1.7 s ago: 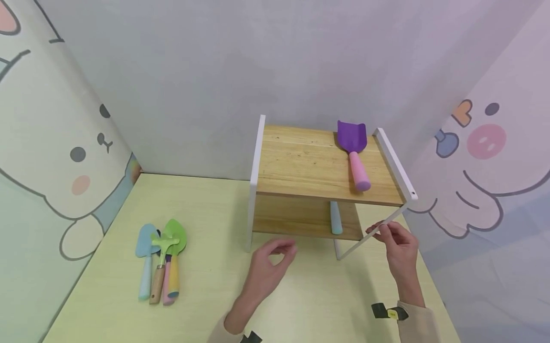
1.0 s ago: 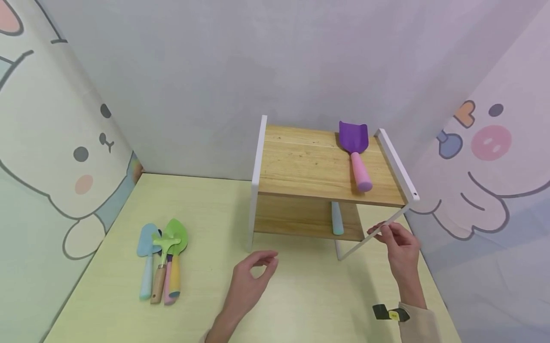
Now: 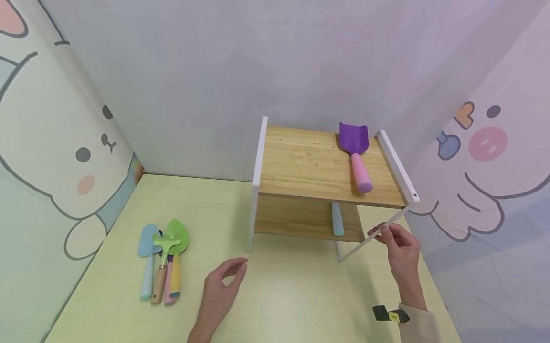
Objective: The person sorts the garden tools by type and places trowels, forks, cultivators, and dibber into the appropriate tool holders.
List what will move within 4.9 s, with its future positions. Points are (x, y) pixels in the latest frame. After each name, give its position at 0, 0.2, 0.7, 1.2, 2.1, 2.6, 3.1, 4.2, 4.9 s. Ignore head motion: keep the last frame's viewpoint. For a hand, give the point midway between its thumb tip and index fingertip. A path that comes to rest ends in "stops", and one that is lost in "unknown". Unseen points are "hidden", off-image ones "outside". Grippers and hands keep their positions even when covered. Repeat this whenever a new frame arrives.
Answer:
green trowel with yellow handle: (176, 256) (176, 256) (176, 256) (176, 256) (176, 256) (176, 256) (176, 258) (181, 259) (200, 259)
left hand: (245, 267) (239, 268) (223, 270) (205, 272) (171, 273) (168, 275) (173, 279) (181, 275) (198, 276)

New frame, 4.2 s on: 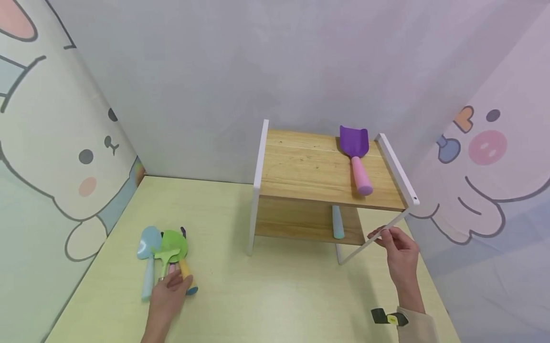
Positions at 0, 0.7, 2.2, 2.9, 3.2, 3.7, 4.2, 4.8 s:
green trowel with yellow handle: (181, 261) (200, 261) (215, 260) (224, 257) (229, 255) (244, 247) (263, 229) (279, 209)
left hand: (181, 277) (198, 278) (214, 282) (220, 283) (227, 283) (242, 275) (257, 261) (275, 242)

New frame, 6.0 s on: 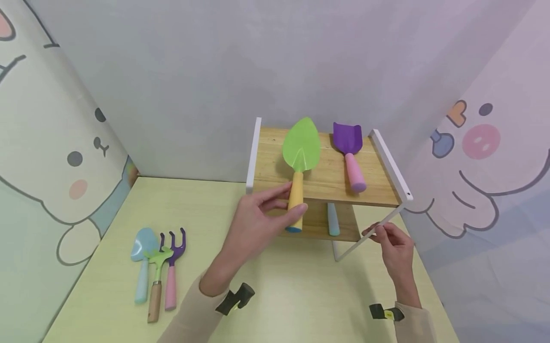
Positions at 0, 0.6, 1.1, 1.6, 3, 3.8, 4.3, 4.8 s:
green trowel with yellow handle: (299, 172) (305, 162) (311, 159) (312, 158) stops
left hand: (301, 199) (312, 180) (319, 169) (322, 168) (321, 160) (313, 188) (302, 211) (290, 229)

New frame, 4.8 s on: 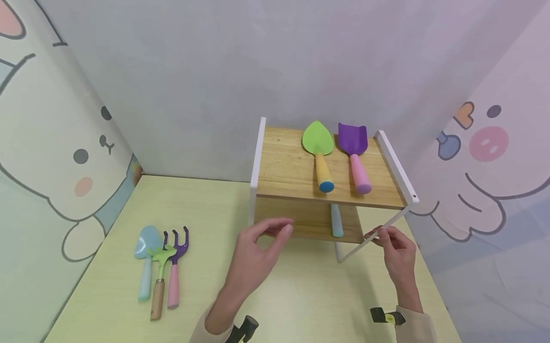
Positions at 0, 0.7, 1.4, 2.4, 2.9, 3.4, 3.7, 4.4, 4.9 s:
left hand: (293, 229) (276, 244) (257, 256) (229, 266) (213, 272) (198, 279) (188, 280) (170, 285) (167, 289)

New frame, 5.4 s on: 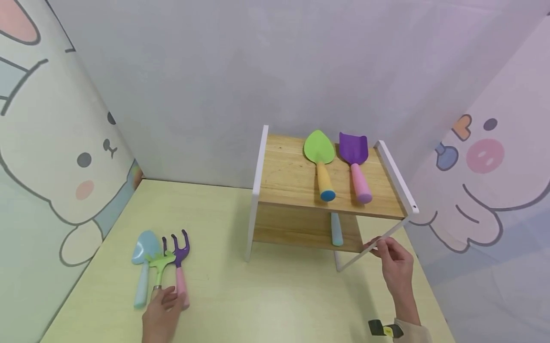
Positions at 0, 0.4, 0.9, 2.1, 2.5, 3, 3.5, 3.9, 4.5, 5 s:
purple garden fork with pink handle: (179, 269) (181, 268) (185, 270) (203, 273) (207, 276) (219, 281) (233, 287) (248, 287) (260, 277) (270, 262)
left hand: (175, 293) (180, 292) (185, 291) (200, 300) (204, 305) (214, 310) (224, 319) (236, 316) (250, 306) (260, 292)

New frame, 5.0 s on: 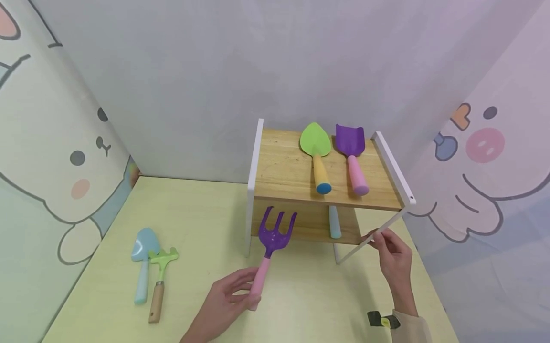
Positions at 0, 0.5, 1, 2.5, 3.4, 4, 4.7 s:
purple garden fork with pink handle: (267, 257) (275, 244) (281, 231) (300, 210) stops
left hand: (259, 287) (269, 272) (278, 258) (304, 225) (307, 225) (300, 224) (289, 239)

